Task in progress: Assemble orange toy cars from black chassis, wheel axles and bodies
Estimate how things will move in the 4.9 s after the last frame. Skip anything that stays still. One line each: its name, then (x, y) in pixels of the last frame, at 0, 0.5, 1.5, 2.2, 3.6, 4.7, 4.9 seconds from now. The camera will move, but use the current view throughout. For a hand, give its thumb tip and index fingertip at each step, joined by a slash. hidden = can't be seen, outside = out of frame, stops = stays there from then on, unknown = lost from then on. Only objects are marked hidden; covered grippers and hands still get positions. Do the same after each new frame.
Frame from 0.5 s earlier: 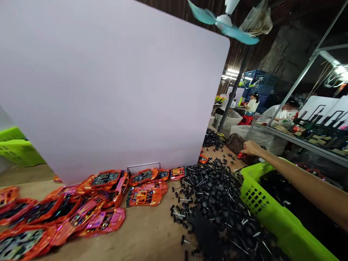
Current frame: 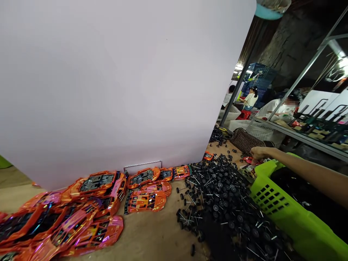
black toy car chassis: (219, 238) (219, 238) outside outside outside outside outside
orange toy car body: (145, 202) (145, 202) (145, 202) (145, 202) (143, 209) hidden hidden
right hand: (244, 138)/(245, 135) (233, 202)/(233, 197) unknown

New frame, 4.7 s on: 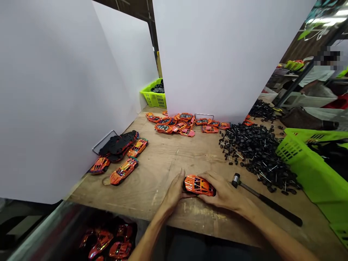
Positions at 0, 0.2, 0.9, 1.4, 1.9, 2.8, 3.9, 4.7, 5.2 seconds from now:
black toy car chassis: (199, 188) (197, 190) (205, 181) (215, 195) (220, 193) (214, 189) (216, 190) (207, 186) (207, 186)
orange toy car body: (198, 186) (197, 187) (205, 189) (214, 200) (218, 197) (213, 195) (210, 184) (206, 191) (206, 192)
small black-handled hammer: (262, 197) (262, 197) (262, 197) (262, 197) (262, 197) (262, 197) (265, 200) (248, 191) (254, 194)
left hand: (187, 171)/(191, 179) (194, 178)/(188, 182) (199, 189)/(197, 184) (215, 202)/(215, 198) (220, 202)/(214, 200) (212, 191)/(211, 195) (224, 200)/(220, 197) (210, 185)/(200, 179) (210, 185)/(200, 180)
right hand: (202, 196)/(197, 181) (201, 195)/(196, 181) (212, 191)/(210, 180) (221, 199)/(220, 195) (220, 199)/(221, 193) (220, 196)/(219, 191) (254, 192)/(255, 194) (236, 189)/(225, 177) (235, 188)/(226, 177)

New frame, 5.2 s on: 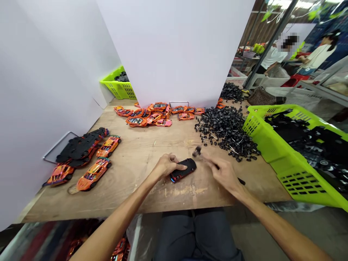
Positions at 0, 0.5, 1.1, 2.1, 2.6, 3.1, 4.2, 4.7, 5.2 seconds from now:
black toy car chassis: (183, 170) (183, 170) (186, 164) (186, 170) (74, 173) (76, 169) stops
orange toy car body: (183, 175) (183, 176) (187, 158) (186, 167) (74, 170) hidden hidden hidden hidden
small black-handled hammer: (217, 167) (219, 181) (222, 164) stops
orange and pink toy car body: (164, 123) (164, 123) (164, 123) (164, 123) (164, 123) (167, 123) (186, 139) stops
lime green plastic basket: (299, 149) (299, 149) (299, 149) (299, 149) (299, 149) (299, 149) (322, 154) (301, 151) (301, 151)
left hand: (186, 168)/(177, 166) (187, 167)/(178, 166) (187, 166)/(182, 159) (179, 173)/(180, 168) (88, 167)/(77, 154) (118, 146)/(103, 134) (271, 132)/(266, 116) (285, 140)/(287, 118) (291, 131)/(286, 123)
right hand: (208, 165)/(200, 157) (212, 174)/(204, 165) (197, 170)/(198, 160) (197, 170)/(194, 163) (180, 132)/(179, 129) (165, 123)/(169, 125) (313, 130)/(317, 130) (299, 148)/(306, 134) (287, 147)/(294, 132)

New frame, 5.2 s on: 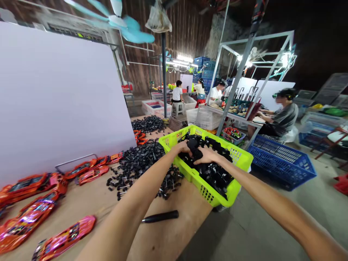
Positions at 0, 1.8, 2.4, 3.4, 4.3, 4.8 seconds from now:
bunch of black chassis: (195, 150) (188, 114) outside outside stops
left hand: (193, 150)/(190, 143) (187, 111)/(183, 109) outside outside outside outside
right hand: (195, 164)/(197, 149) (188, 116)/(186, 106) outside outside/(73, 243) outside outside/(50, 259)

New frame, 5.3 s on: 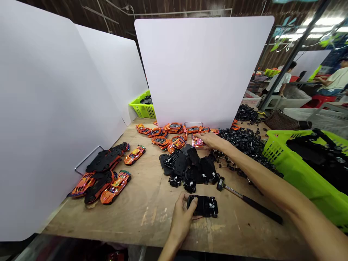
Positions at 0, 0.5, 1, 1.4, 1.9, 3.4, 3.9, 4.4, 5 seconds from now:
orange and pink toy car body: (198, 142) (235, 220) (225, 210) (196, 210) (193, 206) (219, 210) (219, 215) (218, 210) (218, 207)
black toy car chassis: (203, 206) (200, 209) (199, 210) (198, 218) hidden (222, 211) (215, 208) (210, 204) (213, 214)
left hand: (198, 196)/(191, 202) (197, 202)/(189, 206) (182, 190)/(193, 201) (196, 203)/(188, 206) (194, 199)/(187, 205) (218, 224)/(214, 215) (217, 222)/(212, 214) (209, 217)/(206, 203) (204, 207)/(206, 198)
right hand: (201, 146)/(195, 137) (237, 213)/(237, 200) (227, 223)/(221, 202) (203, 221)/(197, 204) (198, 220)/(197, 201) (214, 214)/(214, 207) (218, 221)/(217, 204) (224, 208)/(217, 207) (218, 214)/(217, 200)

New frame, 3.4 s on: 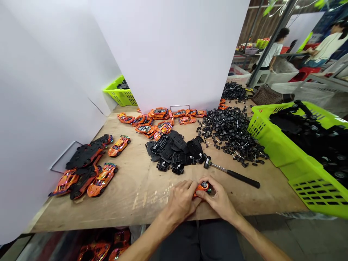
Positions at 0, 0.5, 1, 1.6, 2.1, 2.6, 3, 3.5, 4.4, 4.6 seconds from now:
orange and pink toy car body: (200, 189) (197, 193) (196, 189) (193, 188) (194, 197) (194, 200) (191, 198) (191, 206) (193, 194) (192, 190)
black toy car chassis: (207, 188) (200, 186) (194, 184) (196, 193) (199, 200) (200, 205) (197, 186) (193, 193) (196, 189) (195, 185)
left hand: (204, 199)/(199, 193) (202, 198)/(198, 192) (195, 195)/(192, 184) (186, 189)/(191, 179) (186, 185)/(194, 181) (190, 185)/(199, 189) (196, 200)/(194, 191) (195, 216)/(190, 197) (195, 198)/(194, 188) (195, 196)/(194, 188)
right hand: (198, 192)/(200, 186) (201, 198)/(202, 183) (207, 186)/(200, 186) (199, 193)/(200, 181) (201, 187)/(198, 178) (205, 189)/(204, 184) (206, 198)/(203, 182) (207, 205)/(200, 195) (200, 193)/(195, 186) (201, 189)/(197, 185)

